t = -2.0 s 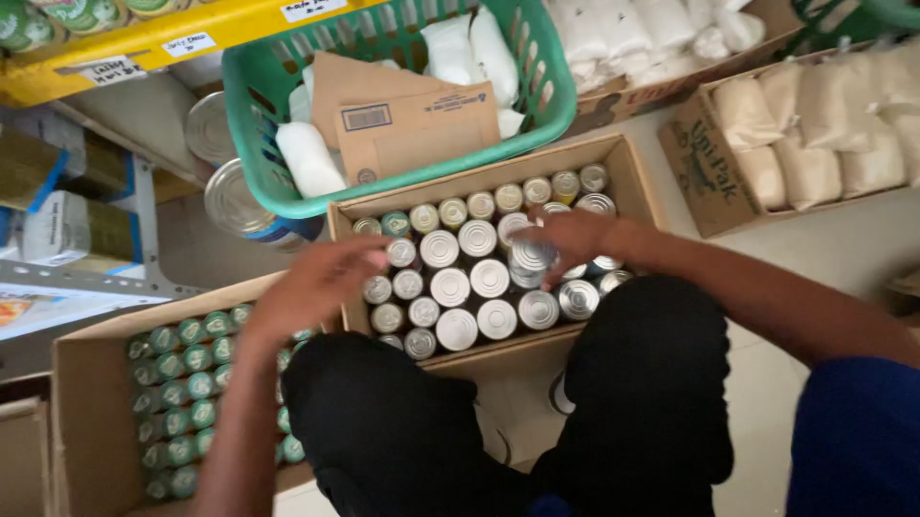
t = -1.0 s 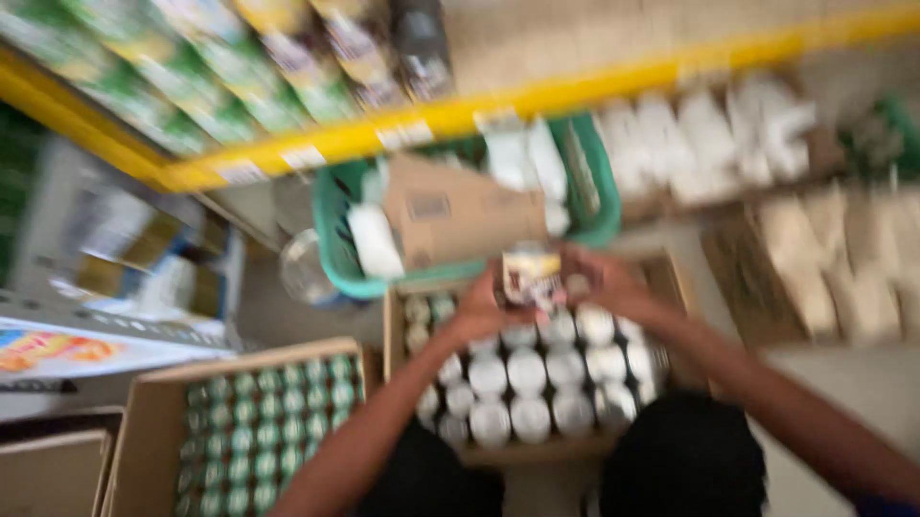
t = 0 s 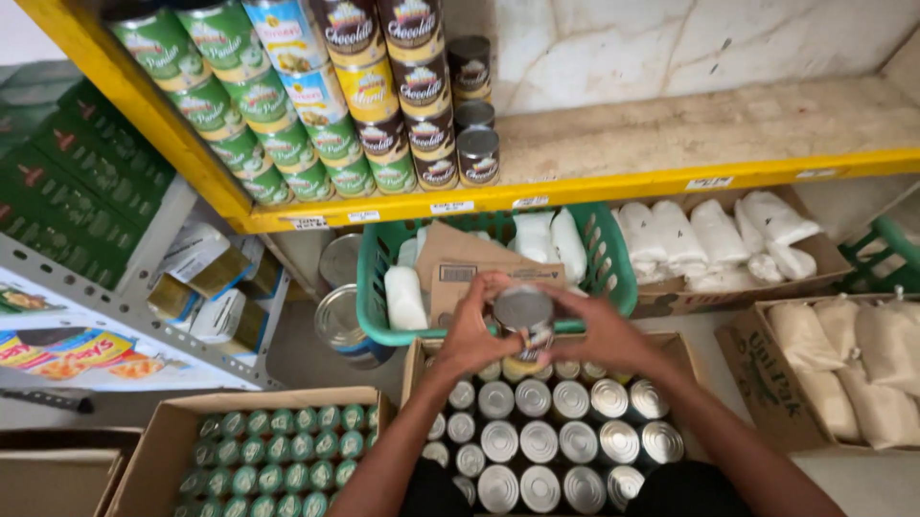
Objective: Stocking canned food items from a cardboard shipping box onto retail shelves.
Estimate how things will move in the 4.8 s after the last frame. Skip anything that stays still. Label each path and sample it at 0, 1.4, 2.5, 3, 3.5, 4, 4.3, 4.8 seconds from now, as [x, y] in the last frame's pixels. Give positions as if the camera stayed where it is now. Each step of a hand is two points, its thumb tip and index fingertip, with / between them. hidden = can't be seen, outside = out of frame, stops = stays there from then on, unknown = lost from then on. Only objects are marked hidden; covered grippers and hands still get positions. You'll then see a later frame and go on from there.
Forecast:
brown chocolate can: [525, 323] [473, 68] hidden hidden hidden hidden hidden hidden
brown chocolate can: [539, 441] [539, 441] [539, 441] [539, 441] [539, 441] [539, 441] [539, 441] [552, 417]
left hand: [524, 336]/[506, 278] [483, 118]/[460, 62] [509, 396]/[499, 379] [504, 442]/[497, 415] [515, 447]/[506, 425] [494, 434]/[497, 430] [498, 439]/[503, 430] [540, 443]/[540, 396]
right hand: [548, 355]/[545, 290] [488, 105]/[499, 57] [528, 433]/[516, 398] [616, 398]/[616, 377] [651, 466]/[648, 436] [558, 445]/[524, 413] [556, 428]/[522, 413] [576, 417]/[523, 392]

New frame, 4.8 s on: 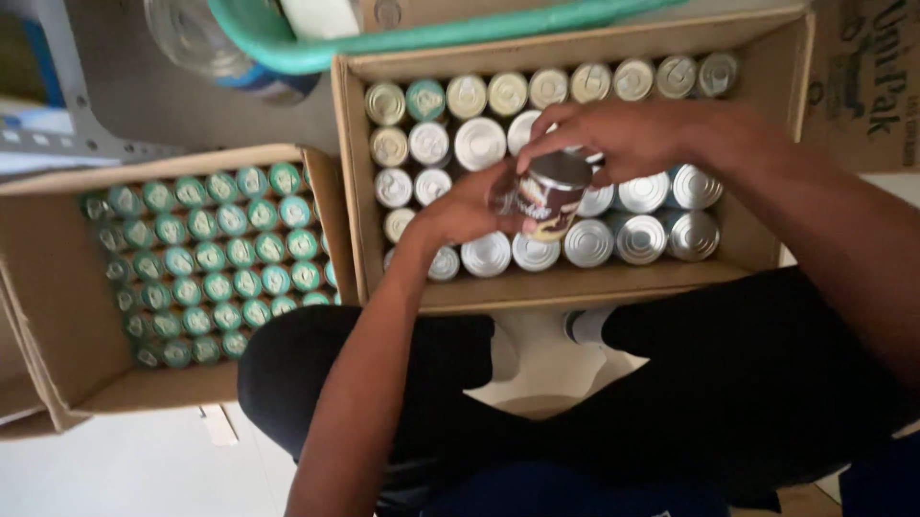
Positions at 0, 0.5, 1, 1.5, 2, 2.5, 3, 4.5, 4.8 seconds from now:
brown chocolate can: [552, 194] [507, 149] outside outside outside outside stops
left hand: [533, 230]/[534, 162] [519, 184]/[513, 156] outside unknown
right hand: [589, 195]/[511, 167] [550, 151]/[530, 135] outside unknown

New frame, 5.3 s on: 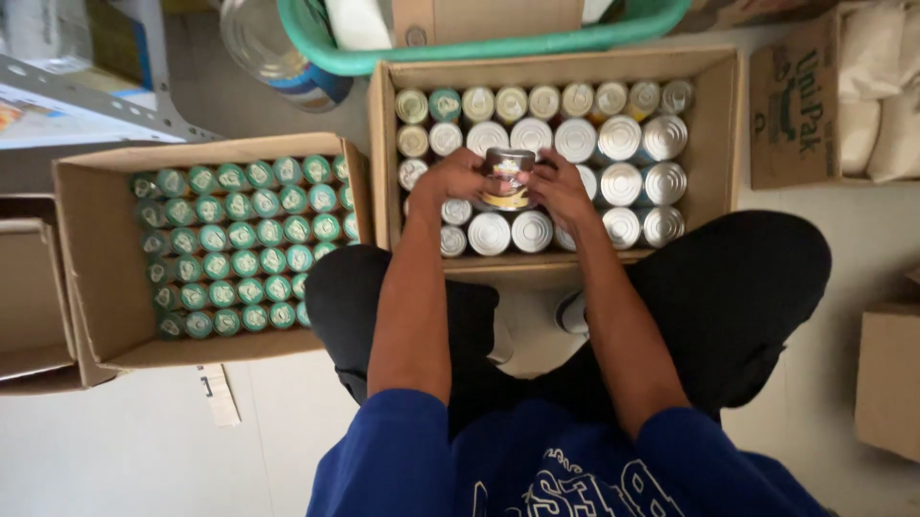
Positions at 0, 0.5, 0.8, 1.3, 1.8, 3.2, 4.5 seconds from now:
brown chocolate can: [507, 177] [507, 57] outside hidden hidden hidden hidden
brown chocolate can: [489, 233] [489, 233] [489, 233] [489, 233] [489, 233] [489, 233] [511, 175]
left hand: [506, 194]/[503, 183] [499, 72]/[498, 3] outside unknown
right hand: [522, 176]/[538, 150] [517, 85]/[532, 33] outside unknown

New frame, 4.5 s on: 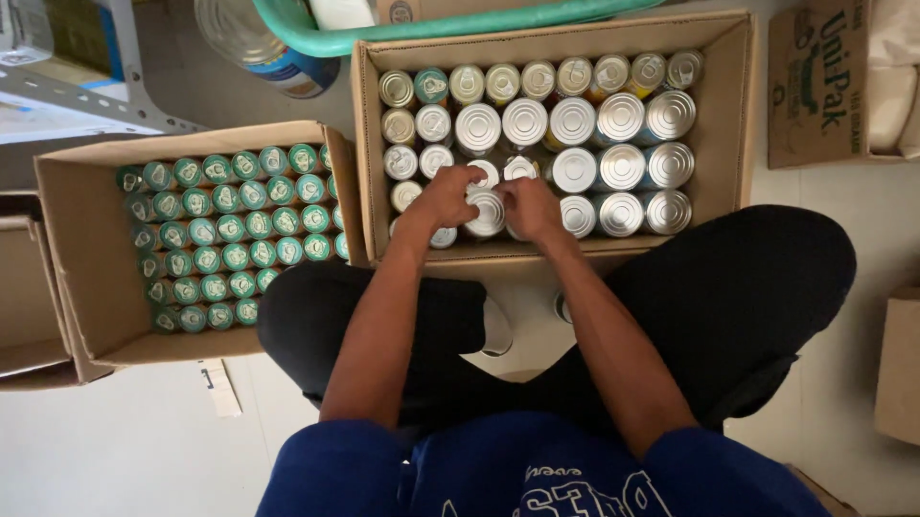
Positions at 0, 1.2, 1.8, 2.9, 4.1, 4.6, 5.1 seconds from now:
brown chocolate can: [484, 213] [483, 190] [483, 103] hidden hidden hidden hidden
left hand: [470, 205]/[482, 178] [471, 220]/[485, 149] [479, 112]/[479, 83] unknown
right hand: [505, 203]/[492, 193] [500, 214]/[482, 160] [497, 114]/[499, 90] unknown

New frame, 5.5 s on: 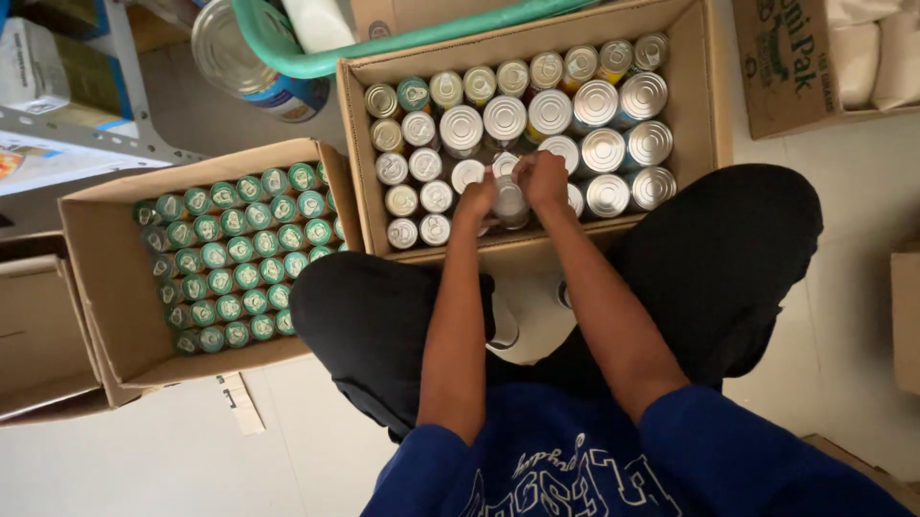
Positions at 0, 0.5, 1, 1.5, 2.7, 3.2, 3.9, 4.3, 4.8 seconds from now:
yellow label can: [509, 201] [504, 186] [499, 209] [493, 209] [397, 107] hidden hidden hidden hidden
left hand: [489, 172]/[499, 189] [527, 207]/[467, 189] [497, 212]/[480, 197] [493, 197]/[482, 181] [406, 90]/[406, 67] unknown
right hand: [520, 178]/[512, 177] [523, 163]/[515, 151] [515, 171]/[507, 171] [508, 171]/[507, 193] [410, 111]/[427, 45] unknown

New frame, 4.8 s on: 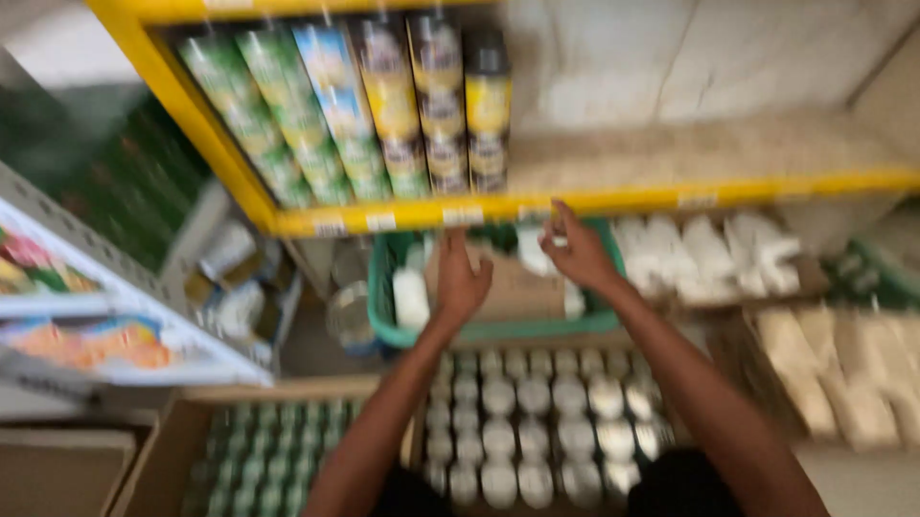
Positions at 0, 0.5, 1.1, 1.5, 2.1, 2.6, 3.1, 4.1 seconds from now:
brown chocolate can: [497, 396] [497, 396] [514, 410] [512, 420] [516, 410] [511, 418] [513, 411] [526, 400]
left hand: [484, 260]/[463, 220] [519, 375]/[502, 373] [505, 428]/[506, 416] [501, 439]/[499, 427] [513, 435]/[502, 392] [513, 417]/[511, 411] [510, 413]/[505, 420] [529, 405]/[512, 398]
right hand: [541, 240]/[553, 199] [524, 380]/[533, 374] [512, 433]/[517, 406] [513, 443]/[515, 394] [512, 406]/[527, 386] [528, 400]/[522, 402] [526, 414]/[521, 394] [533, 407]/[527, 383]

